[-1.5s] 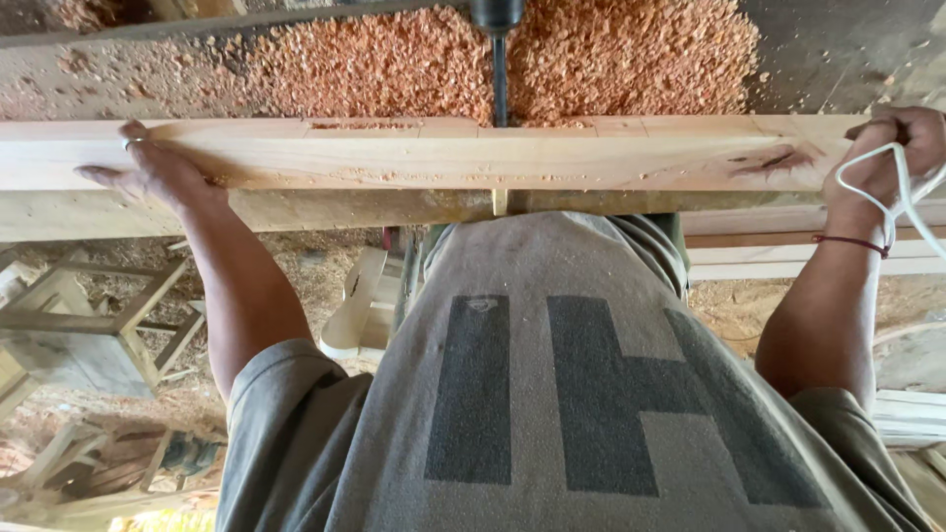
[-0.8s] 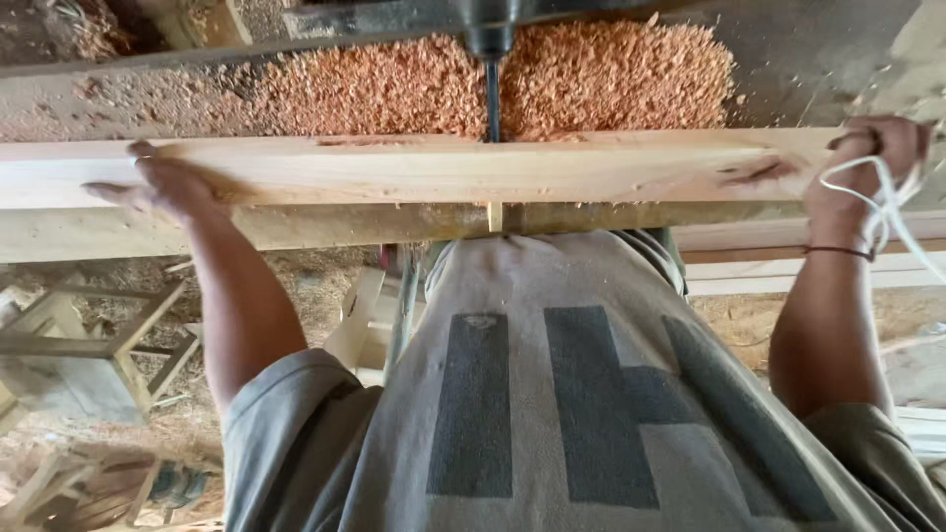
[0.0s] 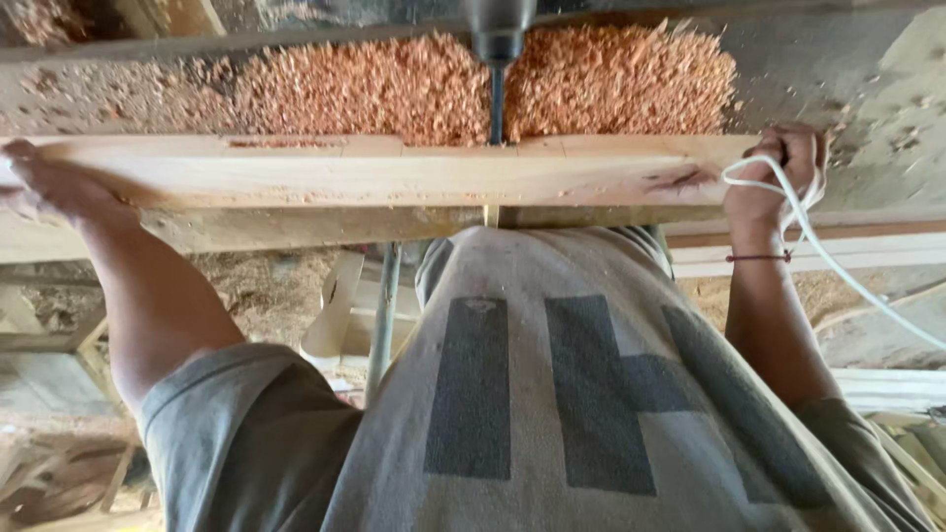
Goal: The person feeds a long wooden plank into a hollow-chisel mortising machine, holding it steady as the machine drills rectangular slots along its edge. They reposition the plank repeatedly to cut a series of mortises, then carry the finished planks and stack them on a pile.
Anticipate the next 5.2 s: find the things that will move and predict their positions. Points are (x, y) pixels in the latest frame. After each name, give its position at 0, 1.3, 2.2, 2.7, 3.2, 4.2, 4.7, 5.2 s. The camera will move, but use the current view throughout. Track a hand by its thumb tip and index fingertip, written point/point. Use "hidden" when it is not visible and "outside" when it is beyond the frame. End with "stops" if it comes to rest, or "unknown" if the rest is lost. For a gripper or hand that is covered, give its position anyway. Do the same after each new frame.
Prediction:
long pale wooden plank with a dark knot: (372, 170) (374, 173) (373, 168) (460, 169) (370, 171) (449, 168) (352, 169) (454, 170)
left hand: outside outside/(17, 146) outside (109, 143)/(52, 184) outside (89, 144)/(38, 185) outside (93, 139)/(44, 184)
right hand: (777, 151)/(765, 140) (764, 157)/(756, 154) (773, 147)/(759, 149) (863, 145)/(850, 141) (777, 140)/(774, 132) (857, 138)/(848, 129) (764, 144)/(757, 133) (859, 136)/(848, 124)

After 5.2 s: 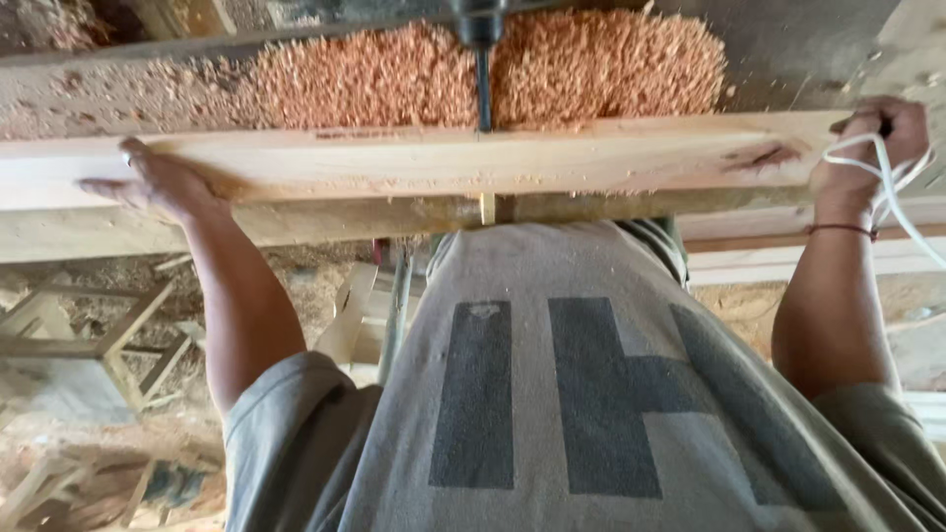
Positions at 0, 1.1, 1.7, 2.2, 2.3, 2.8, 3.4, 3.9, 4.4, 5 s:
long pale wooden plank with a dark knot: (446, 163) (333, 201) (371, 212) (360, 195) (360, 193) (372, 188) (370, 186) (366, 179) (366, 168) (329, 199)
left hand: (111, 139)/(66, 182) (1, 157)/(34, 159) (293, 186)/(277, 177) (285, 180)/(269, 172) (284, 176)/(268, 168) (280, 170)/(267, 162) (279, 171)/(265, 159) (272, 162)/(262, 153) (265, 148)/(253, 146) (213, 182)/(207, 175)
right hand: (870, 121)/(858, 109) (683, 197)/(679, 195) (665, 210)/(668, 204) (681, 173)/(679, 175) (681, 170)/(680, 169) (688, 163)/(689, 163) (689, 159)/(689, 161) (693, 155)/(690, 154) (703, 128)/(701, 131) (614, 179)/(615, 193)

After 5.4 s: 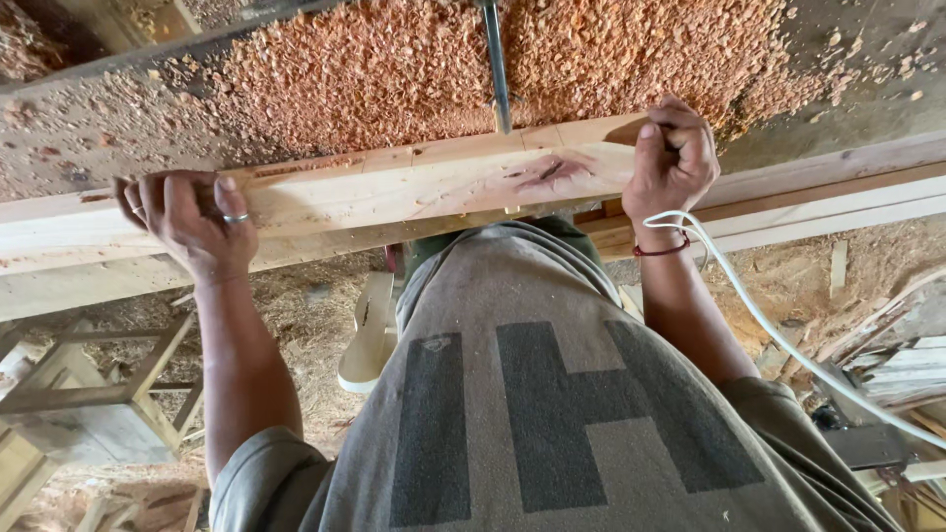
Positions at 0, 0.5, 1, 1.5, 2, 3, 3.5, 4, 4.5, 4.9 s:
long pale wooden plank with a dark knot: (325, 194) (318, 192) (319, 193) (322, 193) (321, 188) (298, 197) (383, 196) (403, 181) (398, 179) (394, 177)
left hand: (210, 182)/(205, 193) (205, 179)/(196, 195) (203, 180)/(194, 194) (202, 175)/(194, 195) (201, 173)/(190, 190) (209, 167)/(201, 187) (286, 167)/(273, 184) (294, 160)/(282, 178) (292, 160)/(276, 174) (289, 155)/(272, 172)
right hand: (652, 119)/(655, 142) (643, 120)/(646, 143) (645, 119)/(648, 144) (648, 118)/(647, 142) (646, 110)/(645, 131) (653, 108)/(649, 125) (737, 146)/(723, 142) (762, 115)/(752, 117) (764, 104)/(754, 118) (765, 97)/(755, 110)

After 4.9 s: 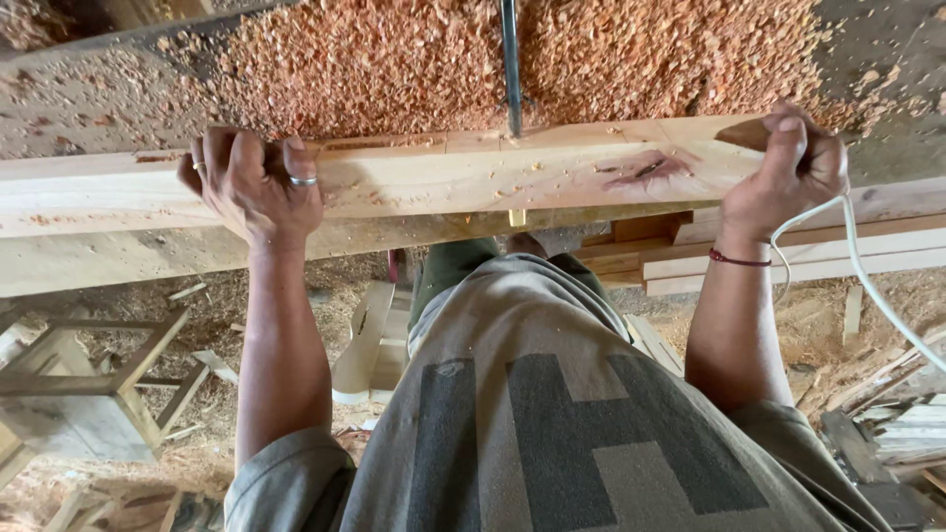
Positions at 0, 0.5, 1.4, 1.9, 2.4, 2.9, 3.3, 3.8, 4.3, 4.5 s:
long pale wooden plank with a dark knot: (396, 176) (388, 155) (407, 181) (398, 159) (404, 175) (401, 192) (396, 184) (395, 182) (390, 176) (384, 168)
left hand: (288, 145)/(270, 163) (283, 130)/(267, 151) (287, 146)/(279, 158) (279, 133)/(273, 152) (291, 141)/(283, 160) (286, 166)/(278, 180) (273, 159)/(263, 174) (274, 156)/(265, 172) (274, 149)/(262, 167) (268, 141)/(258, 156)
right hand: (798, 117)/(785, 131) (820, 82)/(806, 96) (819, 108)/(802, 127) (830, 87)/(814, 104) (820, 108)/(809, 122) (785, 148)/(776, 155) (786, 129)/(772, 141) (792, 125)/(778, 143) (797, 109)/(780, 128) (806, 94)/(787, 115)

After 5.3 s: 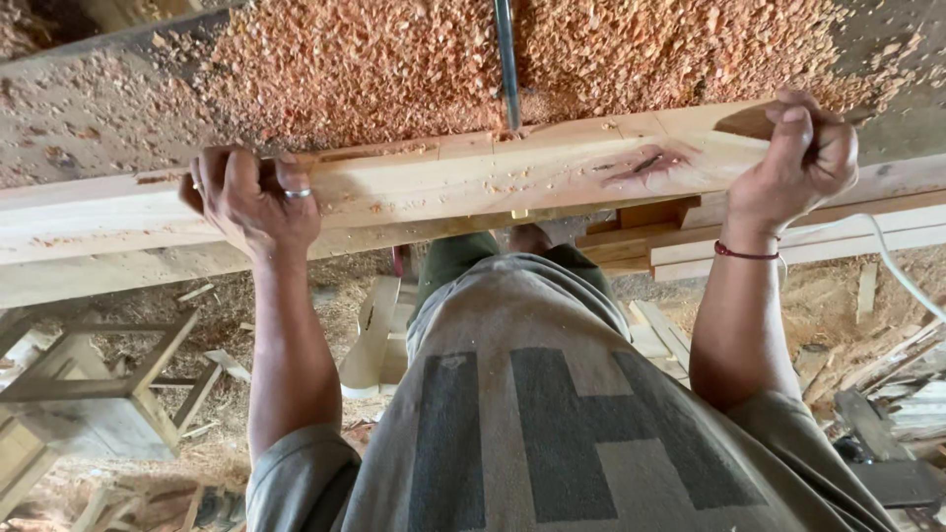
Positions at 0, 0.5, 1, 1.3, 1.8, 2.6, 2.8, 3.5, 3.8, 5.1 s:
long pale wooden plank with a dark knot: (396, 180) (395, 162) (394, 158) (389, 186) (387, 182) (379, 175) (373, 165) (377, 158) (379, 181) (382, 159)
left hand: (277, 162)/(269, 175) (264, 140)/(257, 155) (258, 135)/(256, 149) (274, 161)/(269, 176) (262, 162)/(255, 179) (251, 155)/(243, 167) (249, 144)/(241, 161) (240, 142)/(237, 143) (259, 158)/(253, 167) (253, 144)/(250, 159)
right hand: (806, 107)/(793, 127) (827, 66)/(808, 82) (829, 62)/(815, 77) (797, 117)/(784, 130) (787, 113)/(772, 133) (792, 90)/(774, 105) (797, 77)/(780, 92) (808, 58)/(792, 78) (793, 103)/(778, 126) (813, 73)/(797, 96)

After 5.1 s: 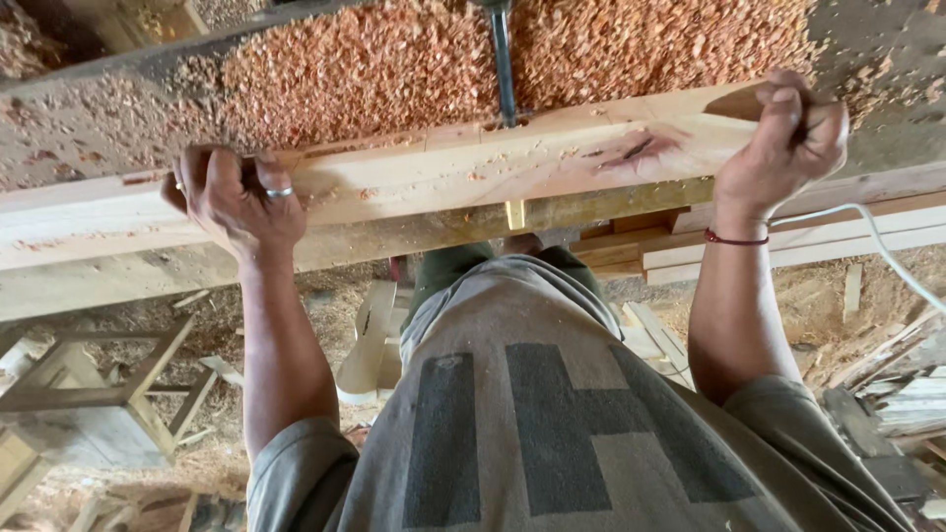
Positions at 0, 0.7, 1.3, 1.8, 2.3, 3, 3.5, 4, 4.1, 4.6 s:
long pale wooden plank with a dark knot: (384, 174) (387, 183) (383, 181) (382, 173) (395, 173) (400, 182) (403, 180) (403, 172) (393, 170) (373, 192)
left hand: (259, 161)/(255, 174) (265, 167)/(258, 180) (255, 163)/(249, 176) (254, 159)/(248, 162) (276, 154)/(269, 170) (295, 152)/(290, 173) (294, 149)/(291, 170) (282, 139)/(283, 163) (269, 145)/(271, 163) (252, 161)/(256, 183)
right hand: (792, 92)/(778, 113) (782, 108)/(766, 124) (786, 97)/(770, 113) (790, 80)/(777, 103) (805, 86)/(790, 116) (815, 97)/(801, 119) (820, 87)/(806, 114) (831, 70)/(818, 94) (816, 69)/(800, 93) (770, 108)/(757, 131)

